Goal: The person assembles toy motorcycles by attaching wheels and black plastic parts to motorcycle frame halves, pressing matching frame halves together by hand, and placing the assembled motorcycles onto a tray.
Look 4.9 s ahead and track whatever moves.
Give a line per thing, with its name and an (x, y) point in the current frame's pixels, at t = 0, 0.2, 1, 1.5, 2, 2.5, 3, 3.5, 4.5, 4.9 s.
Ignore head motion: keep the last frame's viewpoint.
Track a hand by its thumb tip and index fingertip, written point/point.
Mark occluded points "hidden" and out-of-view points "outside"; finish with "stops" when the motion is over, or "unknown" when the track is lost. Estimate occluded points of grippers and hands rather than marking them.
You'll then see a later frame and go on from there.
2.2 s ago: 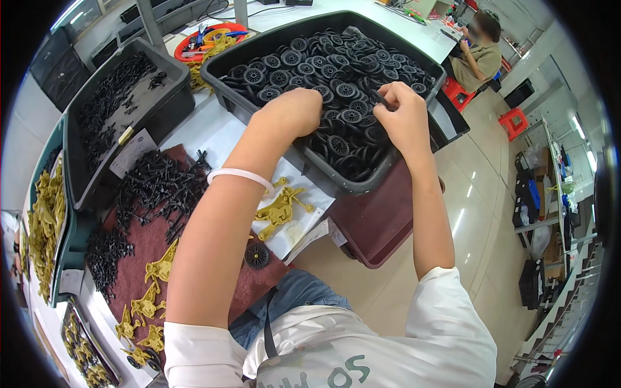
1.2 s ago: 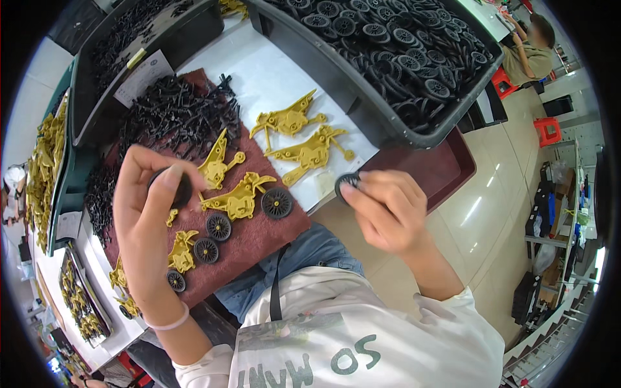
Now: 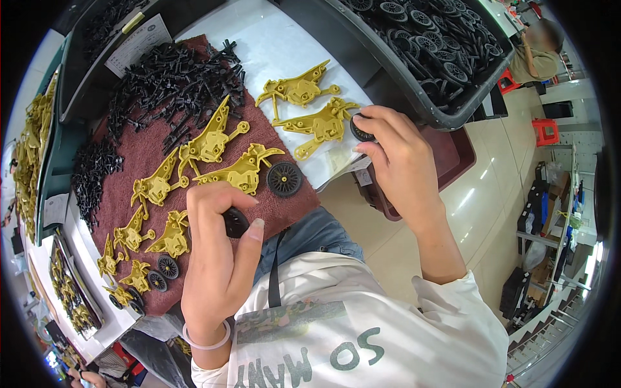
black spoked wheel: (233, 223) (237, 204) (307, 156) (309, 160) (307, 155) (307, 153) (301, 145) stops
black plastic handlebar: hidden hidden hidden hidden hidden hidden hidden hidden (199, 74) (181, 116)
left hand: (252, 229)/(240, 200) (255, 215)/(254, 174) (308, 176)/(310, 140) (309, 179)/(311, 144) (307, 171)/(310, 138) (311, 171)/(315, 132) (302, 161)/(303, 129) (289, 167)/(274, 128) (133, 154)/(125, 149) (112, 178)/(104, 176)
right hand: (362, 146)/(362, 122) (360, 149)/(361, 127) (360, 151)/(363, 128) (358, 153)/(365, 130) (339, 142)/(329, 130) (340, 142)/(329, 123) unknown

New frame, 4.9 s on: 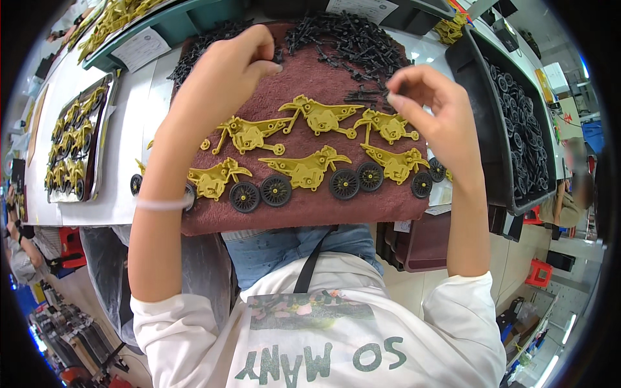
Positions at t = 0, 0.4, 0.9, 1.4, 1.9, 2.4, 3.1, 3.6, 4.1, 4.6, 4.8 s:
yellow motorcycle frame half: (322, 116) (322, 116) (322, 116) (322, 116) (322, 116) (322, 116) (324, 124) (313, 168) (316, 176) (318, 178) (321, 178)
black plastic handlebar: (396, 93) (371, 148) (347, 147) (335, 138) (316, 143) (323, 144) (323, 144) (323, 144) (329, 143) (333, 145) (334, 148)
small black plastic kickstand: (278, 58) (265, 218) (311, 197) (314, 197) (317, 198) (320, 198) (320, 198) (322, 200) (323, 203) (325, 205) hidden
left hand: (272, 71)/(264, 62) (267, 219)/(268, 214) (314, 204)/(300, 220) (315, 202)/(309, 214) (316, 200)/(313, 211) (331, 221)/(304, 229) (283, 178)/(258, 130) (290, 197)/(292, 154) (291, 197)/(293, 159) (290, 198)/(293, 163) (305, 203)/(296, 164)
right hand: (395, 98)/(395, 90) (366, 156)/(357, 137) (347, 156)/(342, 143) (346, 146)/(335, 131) (323, 142)/(328, 135) (312, 106)/(315, 80) (326, 132)/(310, 66) (341, 175)/(326, 142) (337, 180)/(332, 154) (332, 177)/(330, 156) (330, 177)/(345, 149)

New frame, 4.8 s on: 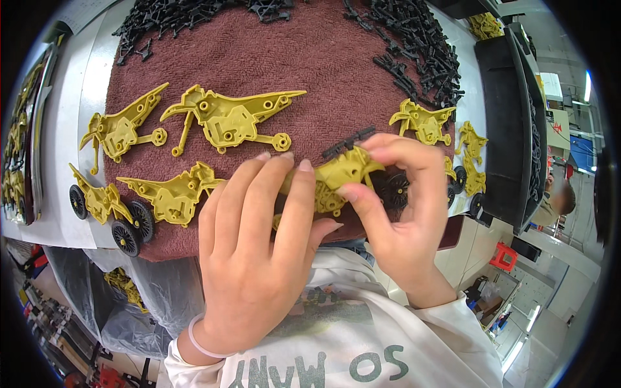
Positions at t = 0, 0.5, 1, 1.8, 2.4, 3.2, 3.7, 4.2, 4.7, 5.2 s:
yellow motorcycle frame half with wheels: (327, 186) (334, 241) (319, 242) (369, 257) hidden hidden hidden hidden hidden hidden
yellow motorcycle frame half: (330, 184) (331, 252) (319, 251) (369, 250) hidden hidden hidden hidden hidden hidden
black plastic handlebar: (349, 143) (391, 224) (377, 222) hidden hidden hidden hidden hidden hidden hidden
yellow motorcycle frame half with wheels: (176, 197) (176, 197) (176, 197) (176, 197) (176, 197) (176, 197) (199, 188) (191, 197) stops
black plastic handlebar: hidden hidden hidden hidden hidden hidden hidden (371, 73) (409, 104) (319, 175)
left hand: (308, 220)/(301, 171) (325, 285)/(287, 229) (315, 271)/(281, 218) (297, 266)/(311, 256) unknown
right hand: (345, 187)/(377, 156) (363, 270)/(421, 159) (344, 267)/(345, 219) (329, 280)/(337, 245) (388, 288)/(351, 165) (424, 199)/(434, 171) (421, 182)/(429, 159) (382, 78)/(382, 71) (420, 104)/(424, 88) (341, 179)/(330, 166)

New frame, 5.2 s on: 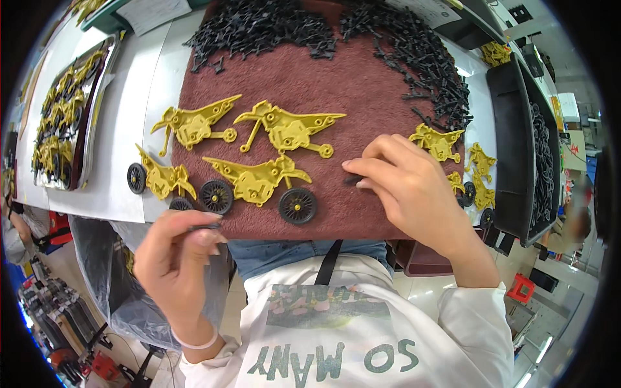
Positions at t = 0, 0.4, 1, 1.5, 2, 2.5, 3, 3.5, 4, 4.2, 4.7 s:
yellow motorcycle frame half with wheels: (256, 180) (253, 181) (281, 204) (284, 206) (284, 206) (284, 206) (284, 206) (284, 206) (306, 177) (304, 188) (297, 188)
yellow motorcycle frame half: (289, 131) (289, 131) (289, 131) (289, 131) (289, 131) (289, 131) (289, 131) (289, 117) (370, 123) (338, 166) (299, 182)
black plastic handlebar: (353, 180) (344, 185) (330, 191) (317, 197) (316, 180) (301, 168) (294, 170) (313, 168) (302, 145) (313, 146) (304, 150)
small black plastic kickstand: (206, 227) (232, 240) (273, 243) (285, 232) (285, 232) (287, 227) (296, 221) (306, 213) (316, 205) (316, 213) (319, 212)
left hand: (199, 224)/(202, 216) (237, 246)/(233, 238) (274, 247)/(269, 243) (285, 234)/(274, 239) (286, 234)/(277, 239) (286, 233)/(278, 247) (287, 231)/(283, 242) (271, 231)/(266, 205) (303, 208)/(304, 173) (288, 226)/(263, 170) (280, 209)/(277, 171)
right hand: (370, 185)/(363, 174) (284, 202)/(272, 188) (327, 213)/(318, 204) (328, 197)/(317, 186) (321, 189)/(313, 173) (307, 180)/(311, 166) (303, 183)/(311, 168) (295, 127)/(283, 94) (383, 126)/(380, 68) (364, 170)/(360, 97) (324, 189)/(314, 157)

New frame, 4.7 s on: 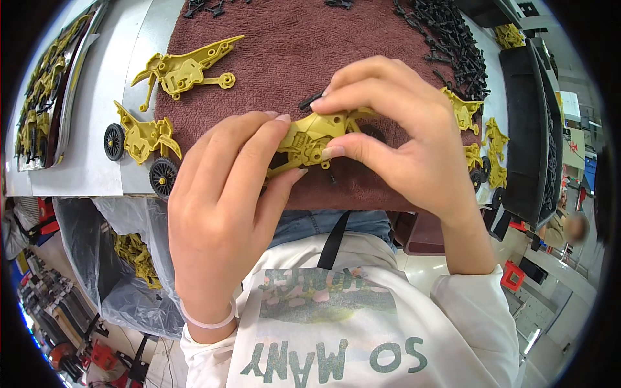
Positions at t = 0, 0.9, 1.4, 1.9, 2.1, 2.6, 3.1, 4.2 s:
yellow motorcycle frame half with wheels: (306, 145) (312, 146) (312, 148) (316, 184) (312, 207) (337, 188) (361, 199) (356, 244)
yellow motorcycle frame half: (309, 139) (315, 142) (314, 144) (317, 196) (312, 217) (337, 196) (361, 192) (357, 240)
black plastic handlebar: (314, 100) (325, 94) (328, 97) (378, 169) (382, 208) (391, 167) hidden hidden
small black plastic kickstand: (332, 176) (335, 177) (332, 179) hidden hidden hidden (298, 217) (300, 230)
left hand: (282, 172)/(282, 123) (284, 170)/(280, 130) (293, 180)/(286, 136) (294, 218)/(265, 170) (291, 238)/(254, 192) (297, 269)/(242, 142) (333, 234)/(300, 194) (317, 254)/(288, 229)
right hand: (338, 148)/(328, 108) (336, 141)/(344, 112) (328, 140)/(354, 117) (343, 232)/(397, 116) (335, 241)/(353, 167) (352, 223)/(337, 152) (349, 237)/(351, 169) (328, 237)/(330, 206)

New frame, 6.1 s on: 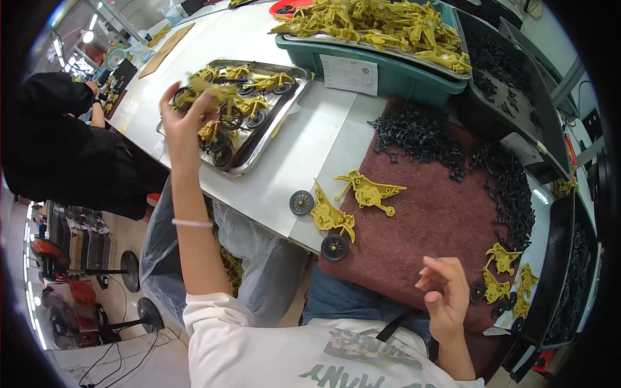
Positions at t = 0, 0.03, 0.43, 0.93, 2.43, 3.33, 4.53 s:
yellow motorcycle frame half with wheels: (212, 95) (221, 93) (207, 106) (237, 94) (237, 94) (237, 94) hidden
yellow motorcycle frame half: (212, 95) (221, 93) (207, 106) (237, 94) (237, 94) (237, 94) hidden
yellow motorcycle frame half with wheels: (329, 215) (329, 215) (329, 215) (323, 224) (418, 230) stops
black plastic handlebar: hidden hidden hidden hidden (499, 205) (427, 251) (428, 237)
small black plastic kickstand: hidden hidden hidden hidden (361, 256) (396, 274) (402, 272)
left hand: (204, 95)/(186, 88) (216, 91)/(196, 84) (226, 87)/(222, 84) (300, 235)/(318, 210) (360, 254)/(366, 247) (396, 280)/(382, 283) (401, 276)/(389, 286)
right hand: (431, 296)/(431, 256) (427, 297)/(428, 258) (426, 285)/(430, 265) (431, 286)/(432, 273) (494, 214)/(498, 204) (424, 256)/(424, 250) (433, 248)/(439, 227)

